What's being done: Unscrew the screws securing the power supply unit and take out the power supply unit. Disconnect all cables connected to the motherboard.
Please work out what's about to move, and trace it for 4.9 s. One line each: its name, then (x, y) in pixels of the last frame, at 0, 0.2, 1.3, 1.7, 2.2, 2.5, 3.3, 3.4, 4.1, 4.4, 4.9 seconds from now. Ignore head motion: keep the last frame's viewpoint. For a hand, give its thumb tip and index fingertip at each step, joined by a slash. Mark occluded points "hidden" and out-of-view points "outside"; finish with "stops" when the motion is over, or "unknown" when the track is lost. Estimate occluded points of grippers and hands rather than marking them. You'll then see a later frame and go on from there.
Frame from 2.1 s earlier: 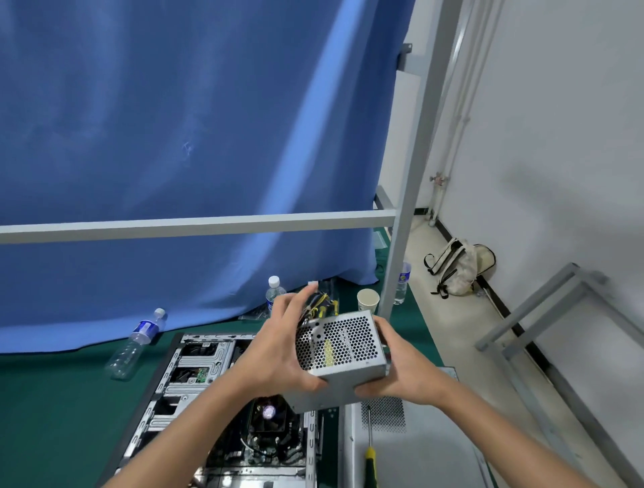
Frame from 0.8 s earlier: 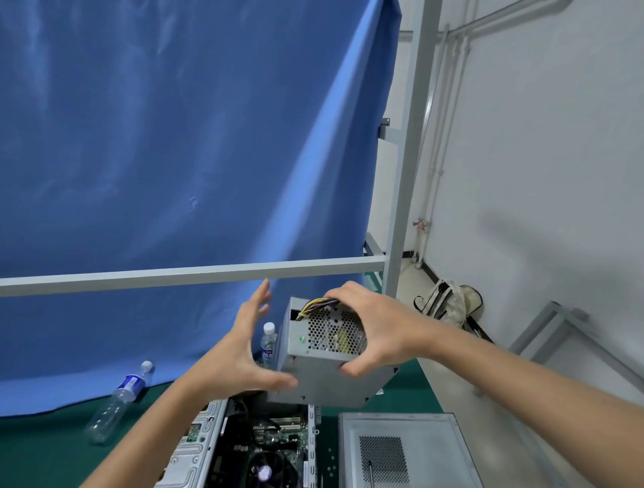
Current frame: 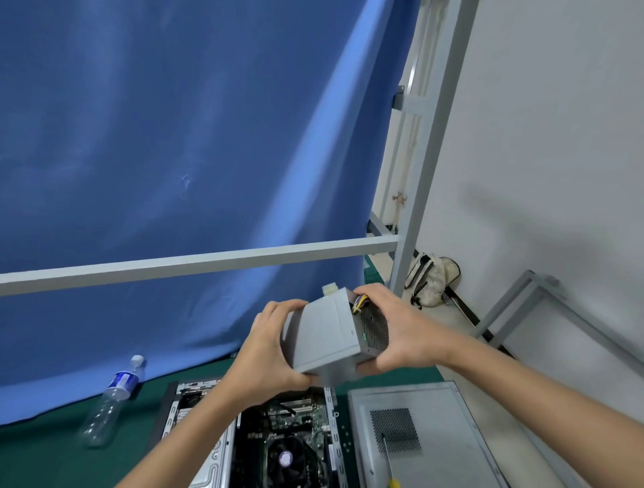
grey metal power supply unit: (332, 337) (340, 339) (384, 396) (379, 393) (393, 391) stops
black power cable with white label: hidden hidden hidden hidden hidden outside outside outside outside (272, 464) (305, 468)
left hand: (318, 379)/(312, 308) (330, 379)/(321, 306) (341, 436)/(330, 365) (340, 435)/(330, 365) (308, 428)/(297, 397) (211, 440)/(198, 418) (221, 445)/(208, 423) (222, 447)/(212, 427) outside (279, 444)/(273, 466) (296, 463)/(308, 455)
right hand: (358, 372)/(347, 295) (360, 365)/(349, 294) (392, 410)/(376, 368) (382, 411)/(371, 363) (321, 428)/(338, 402) (319, 426)/(335, 402) (321, 425)/(337, 408) stops

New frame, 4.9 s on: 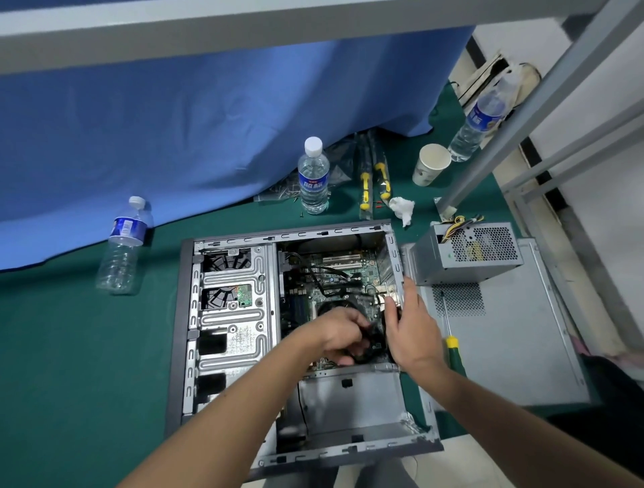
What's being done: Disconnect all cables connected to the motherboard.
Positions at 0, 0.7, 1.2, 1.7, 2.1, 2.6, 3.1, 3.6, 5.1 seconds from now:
black power cable with white label: (366, 337) (298, 236) (256, 206) (275, 213) (359, 307) (339, 361) (339, 361) (339, 361) (326, 360)
left hand: (358, 335)/(371, 327) (294, 239)/(294, 254) (227, 229)/(249, 217) (271, 196)/(275, 201) (369, 285)/(367, 308) (306, 317)/(311, 294) (264, 284)/(256, 259) stops
right hand: (389, 298)/(404, 277) (387, 297)/(403, 276) (387, 297)/(403, 276) (387, 297)/(403, 276) (389, 297)/(403, 277) (388, 296)/(403, 277) (354, 308)/(352, 276) (278, 254)/(280, 263) (339, 354)/(332, 356)

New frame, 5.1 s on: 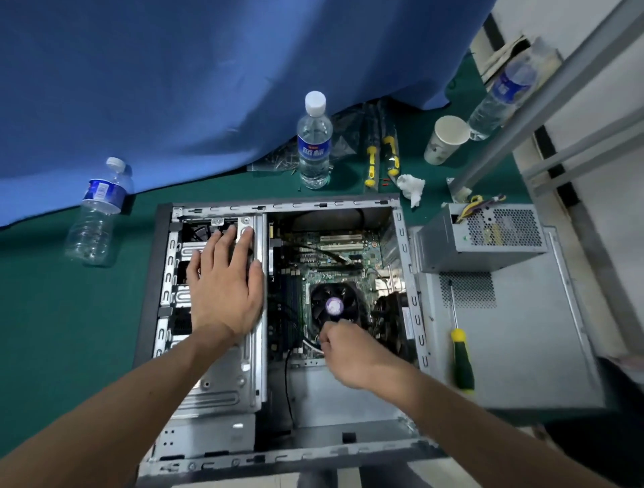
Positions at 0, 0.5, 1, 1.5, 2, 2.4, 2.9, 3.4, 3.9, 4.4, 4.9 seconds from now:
black power cable with white label: (318, 348) (310, 337) (332, 377) (358, 378) (358, 378) (324, 384) (320, 375) (318, 376) (319, 374) (325, 379) (318, 369)
right hand: (333, 343)/(325, 345) (340, 362)/(320, 334) (268, 404)/(262, 411) (286, 365)/(292, 346) (279, 334)/(280, 320) (278, 295)/(271, 297) (279, 296)/(267, 292) (273, 295)/(263, 291) (280, 294)/(274, 294) (287, 302)/(285, 310) (280, 302)/(270, 297)

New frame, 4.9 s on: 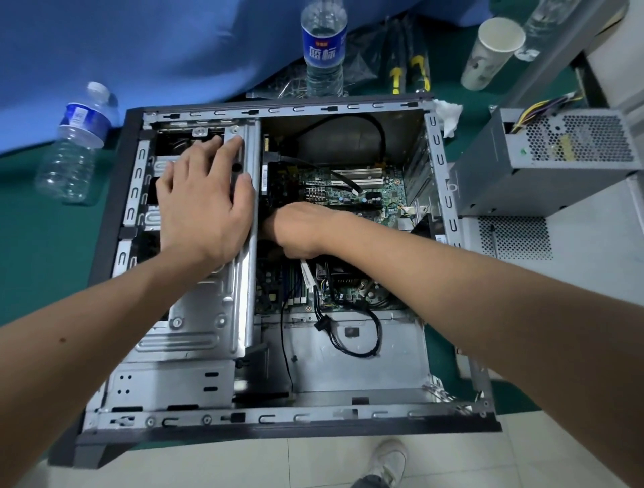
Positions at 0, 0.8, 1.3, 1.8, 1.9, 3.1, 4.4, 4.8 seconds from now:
black power cable with white label: (324, 324) (322, 322) (320, 322) (321, 322) (321, 322) (340, 300) (340, 129) (310, 107)
left hand: (240, 172)/(233, 137) (242, 172)/(234, 138) (242, 172)/(233, 137) (242, 173)/(233, 137) (243, 173)/(235, 138) (241, 174)/(234, 140) (272, 87)/(251, 138) outside/(270, 95)
right hand: (280, 244)/(268, 239) (251, 238)/(264, 240) (246, 237)/(261, 244) (257, 240)/(263, 245) (259, 241)/(265, 247) (323, 186)/(314, 190) (417, 68)/(413, 61) (278, 155)/(290, 77)

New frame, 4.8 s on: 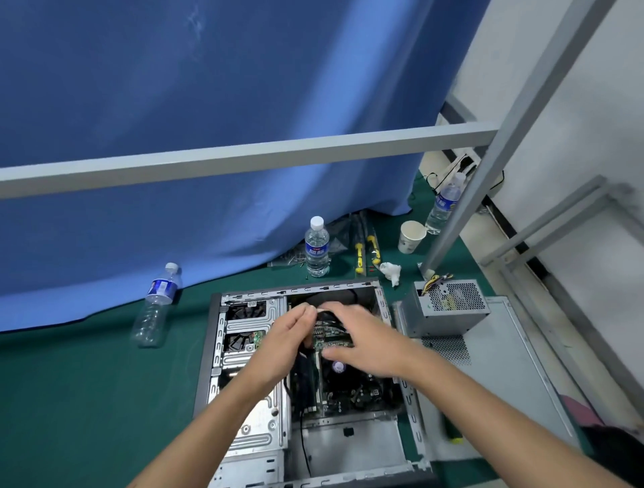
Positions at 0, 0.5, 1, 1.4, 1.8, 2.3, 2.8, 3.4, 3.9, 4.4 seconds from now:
black power cable with white label: (322, 316) (350, 316) (387, 250) (377, 285) (367, 276) (368, 268) stops
left hand: (315, 303)/(316, 332) (338, 303)/(344, 308) (291, 298)/(276, 276) (288, 303)/(278, 282) (288, 302)/(278, 283) (282, 301)/(278, 282) (282, 321)/(279, 302) (278, 324)/(277, 305) stops
right hand: (317, 347)/(316, 311) (350, 334)/(348, 321) (389, 262)/(398, 251) (384, 289)/(385, 276) (372, 267)/(367, 262) (357, 286)/(365, 276) stops

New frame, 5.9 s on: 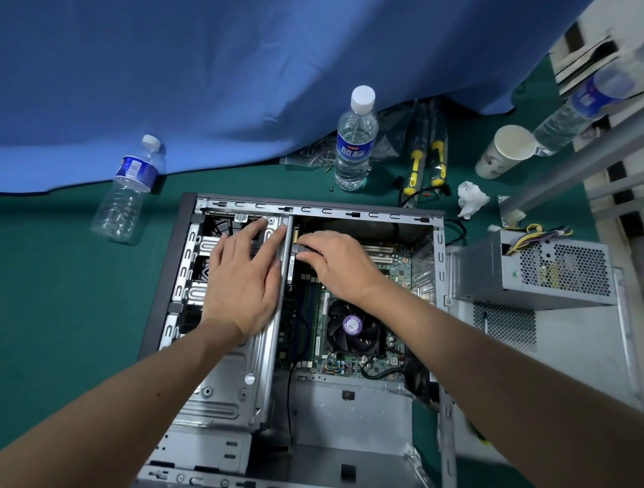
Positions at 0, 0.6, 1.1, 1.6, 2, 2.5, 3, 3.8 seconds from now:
short black SATA data cable: (304, 251) (324, 253) (337, 260) (324, 268) (316, 257) stops
right hand: (300, 251)/(301, 248) (316, 254)/(317, 250) (359, 272)/(348, 267) (327, 279)/(336, 258) (320, 264)/(316, 249) (325, 266)/(321, 256) (330, 261)/(322, 263) (327, 258)/(325, 261)

